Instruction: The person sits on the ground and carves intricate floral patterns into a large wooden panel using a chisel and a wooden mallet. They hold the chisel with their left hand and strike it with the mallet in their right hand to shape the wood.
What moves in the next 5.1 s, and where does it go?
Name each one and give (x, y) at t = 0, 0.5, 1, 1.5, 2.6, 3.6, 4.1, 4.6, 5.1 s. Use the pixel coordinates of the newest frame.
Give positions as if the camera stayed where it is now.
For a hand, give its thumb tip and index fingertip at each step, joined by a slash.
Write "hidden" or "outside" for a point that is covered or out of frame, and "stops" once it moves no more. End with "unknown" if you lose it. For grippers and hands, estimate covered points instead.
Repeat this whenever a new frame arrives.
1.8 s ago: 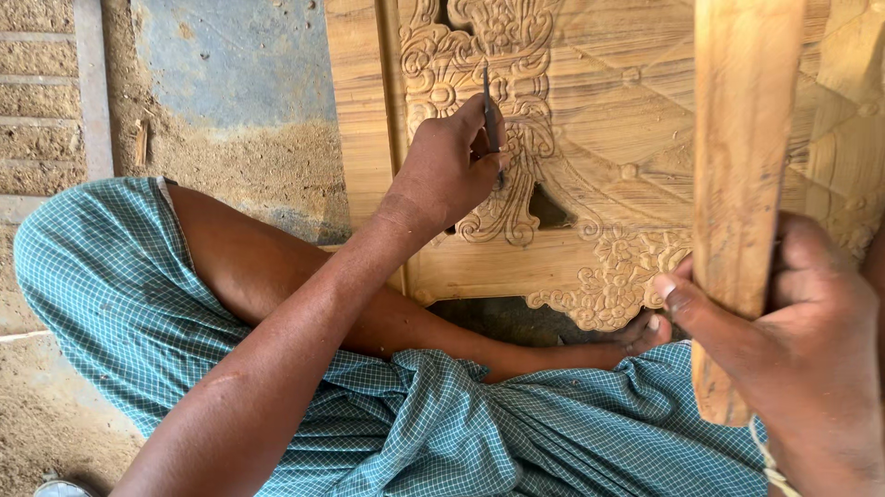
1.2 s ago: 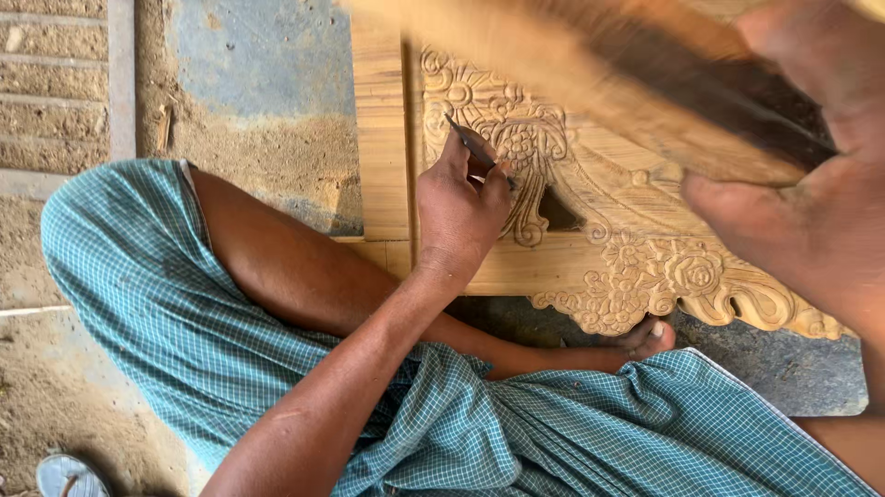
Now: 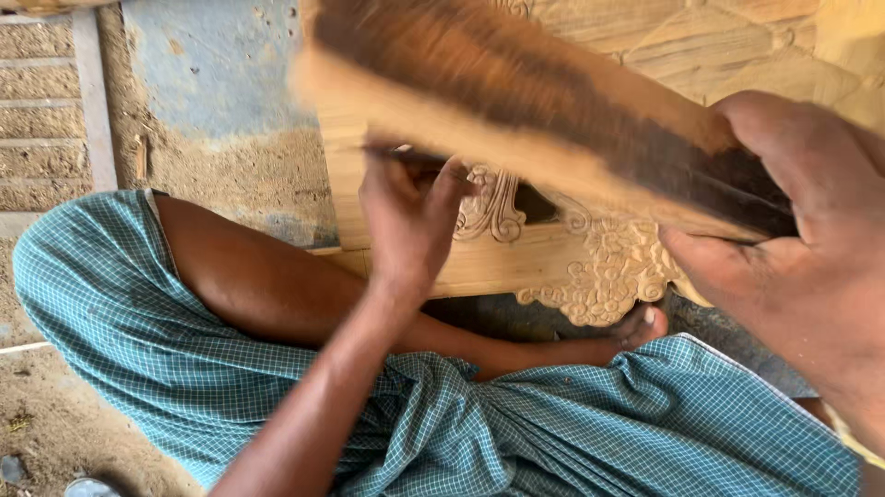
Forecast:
thin dark metal chisel: (413, 157) (450, 145) (477, 141) (520, 130) (613, 154) (501, 139) (476, 136) (442, 167) hidden
wooden block mallet: (567, 124) (593, 124) (611, 137) (653, 146) (716, 252) (664, 144) (596, 105) (476, 116) (485, 251)
left hand: (456, 174)/(434, 158) (463, 168)/(456, 156) (487, 158)/(476, 141) (511, 155)/(517, 123) (573, 213)/(584, 191) (499, 168)/(514, 118) (487, 161)/(472, 137) (460, 186)/(452, 172) (487, 223)/(481, 228)
right hand: (662, 192)/(698, 131) (652, 206)/(682, 148) (673, 212)/(695, 164) (685, 247)/(719, 193) (658, 323)/(695, 300) (697, 259)/(733, 197) (691, 197)/(711, 92) (595, 219)/(609, 152) (620, 254)/(613, 194)

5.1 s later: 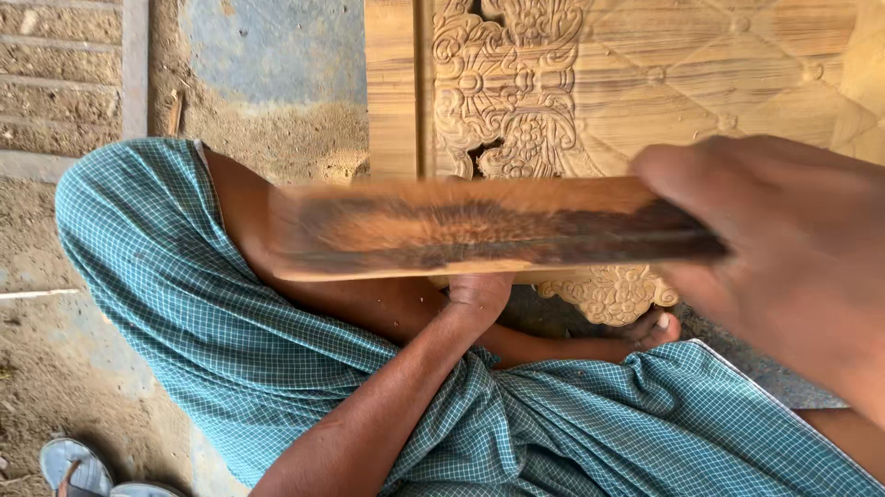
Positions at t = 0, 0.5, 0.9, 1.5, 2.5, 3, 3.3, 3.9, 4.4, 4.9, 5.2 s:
thin dark metal chisel: hidden hidden hidden (513, 118) (567, 141) (587, 160) (601, 196) (567, 134) (554, 127) (536, 115) (524, 105)
wooden block mallet: (519, 228) (529, 266) (584, 290) (764, 251) (695, 218) (709, 249) (670, 294) (715, 270) (777, 291) (706, 129) (688, 42)
left hand: (503, 211)/(496, 216) (514, 208)/(502, 213) (508, 183)/(488, 186) (515, 148)/(511, 130) (523, 169)/(560, 149) (562, 167)/(575, 175) (563, 186)/(570, 193) (525, 149)/(568, 135) (530, 151)/(531, 144) (509, 137)/(532, 128) (504, 137)/(521, 115)
right hand: (647, 240)/(651, 181) (620, 238)/(621, 193) (670, 319)/(680, 268) (670, 330)/(696, 316) (658, 291)/(721, 251) (628, 314)/(684, 305) (624, 348)/(640, 347) (658, 338)/(675, 324) (705, 309)/(732, 301) (715, 228)/(739, 172) (711, 155)/(742, 72)

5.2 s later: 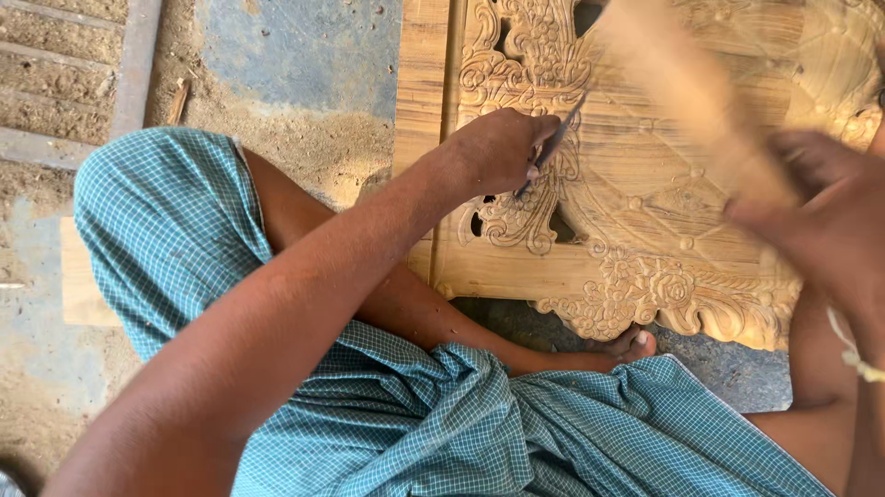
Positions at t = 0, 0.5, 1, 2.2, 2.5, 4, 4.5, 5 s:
thin dark metal chisel: (550, 144) (531, 134) (499, 166) (525, 164) (549, 156) (545, 148) (554, 153) (572, 163)
wooden block mallet: (712, 117) (658, 109) (587, 148) (685, 327) (705, 285) (704, 111) (740, 174) (787, 163)
left hand: (529, 170)/(545, 152) (513, 177)/(523, 150) (501, 190)/(499, 170) (528, 182)/(527, 162) (543, 189)/(542, 171) (540, 183)/(538, 167) (543, 182)/(547, 160) (547, 188)/(560, 178)
right hand: (724, 212)/(751, 148) (706, 200)/(741, 143) (668, 226)/(685, 150) (668, 356)/(641, 344) (668, 342)/(661, 333) (668, 174)/(714, 112) (687, 232)/(719, 182) (690, 243)/(717, 196)

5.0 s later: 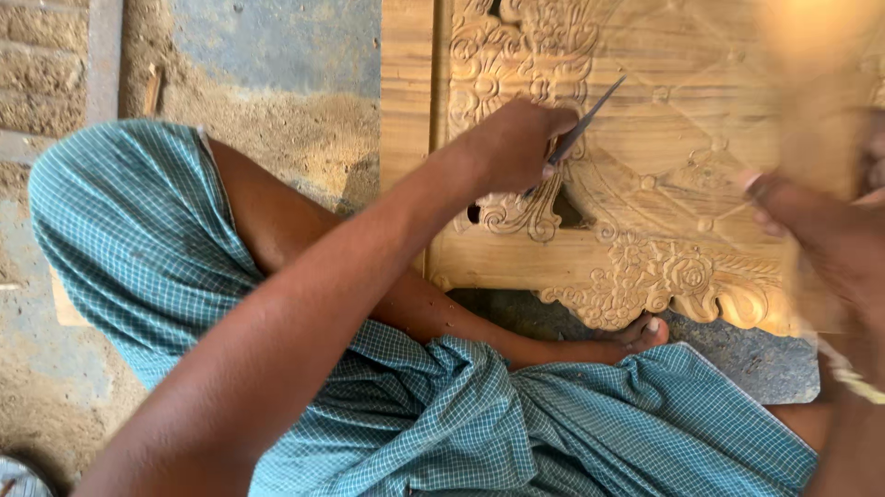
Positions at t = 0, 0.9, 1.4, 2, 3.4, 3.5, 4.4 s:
thin dark metal chisel: (573, 135) (587, 194) (612, 248) (555, 141) (542, 138) (528, 135) (469, 185)
wooden block mallet: (819, 124) (668, 281) (685, 331) (703, 273) (837, 130) (835, 122) (547, 158)
left hand: (545, 164)/(559, 152) (568, 193)/(569, 203) (575, 209)/(568, 210) (529, 172)/(547, 141) (514, 164)/(537, 131) (517, 169)/(519, 148) (490, 182)/(475, 168)
right hand: (704, 220)/(736, 165) (602, 345)/(675, 332) (587, 382)/(626, 375) (627, 359)/(658, 326) (750, 190)/(763, 166) (741, 209)/(758, 165) (653, 217)/(646, 117)

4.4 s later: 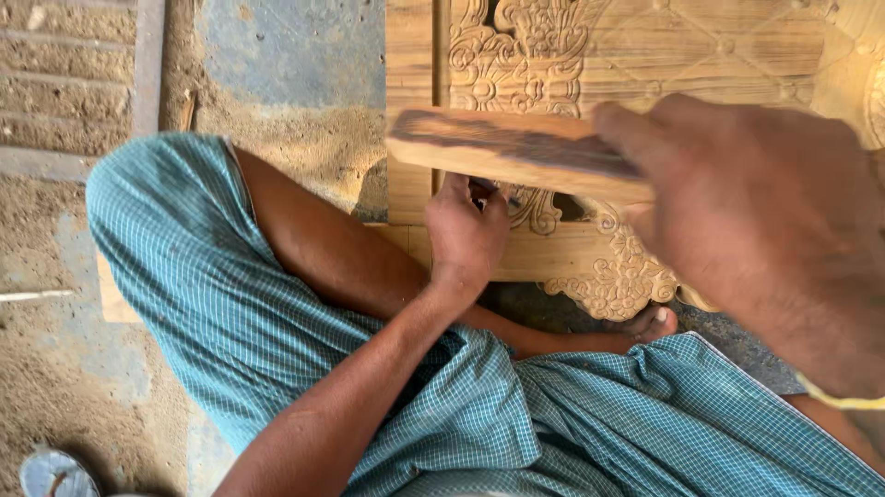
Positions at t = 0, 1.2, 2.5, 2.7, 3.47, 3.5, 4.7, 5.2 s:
thin dark metal chisel: (480, 189) (571, 140) (536, 147) (526, 148) (530, 145) (529, 145) (573, 142) (562, 129)
wooden block mallet: (542, 155) (821, 146) (635, 131) (712, 114) (667, 135) (667, 133) (691, 153) (733, 187)
left hand: (499, 186)/(485, 173) (553, 167)/(568, 133) (528, 171)/(527, 148) (524, 177)/(524, 163) (539, 170)/(527, 153) (538, 170)/(527, 154) (572, 163)/(574, 147) (551, 157)/(563, 120)
right hand: (641, 203)/(629, 113) (744, 258)/(784, 195) (698, 194)/(736, 120) (700, 213)/(718, 172) (695, 227)/(739, 164) (695, 226)/(740, 163) (695, 229)/(738, 184) (697, 268)/(724, 231)

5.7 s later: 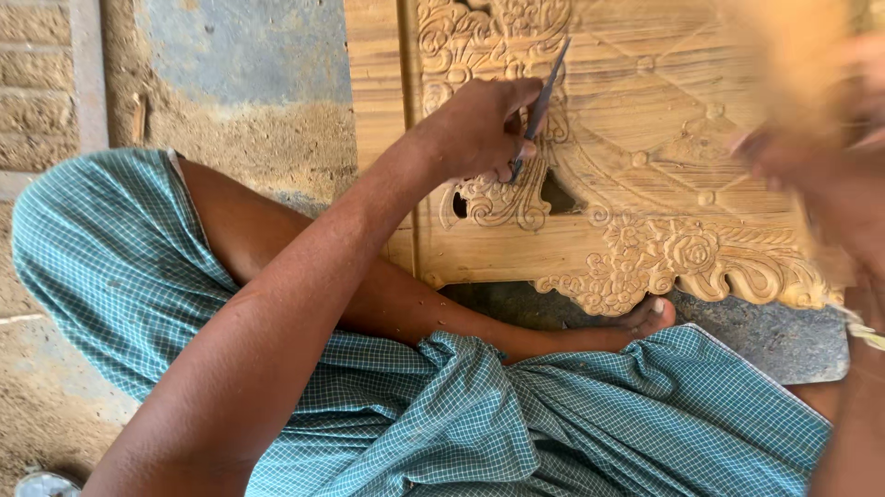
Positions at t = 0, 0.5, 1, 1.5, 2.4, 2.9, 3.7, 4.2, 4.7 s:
thin dark metal chisel: (538, 110) (536, 121) (512, 125) (522, 124) (540, 123) (565, 130) (518, 84) (526, 105) (523, 105)
wooden block mallet: (802, 90) (720, 87) (623, 73) (544, 157) (798, 114) (756, 149) (657, 251) (681, 194) hidden
left hand: (531, 146)/(544, 113) (529, 153)/(532, 130) (518, 151)/(510, 127) (503, 172)/(490, 160) (534, 152)/(531, 136) (547, 167)/(569, 121) (510, 116)/(521, 83) (512, 143)/(531, 90) (511, 143)/(533, 75)
right hand: (721, 156)/(755, 121) (716, 156)/(743, 107) (695, 148)/(727, 74) (621, 220)/(643, 134) (710, 181)/(761, 156) (705, 215)/(753, 169) (630, 308)/(643, 284) (654, 283)/(673, 239) (754, 181)/(778, 128)

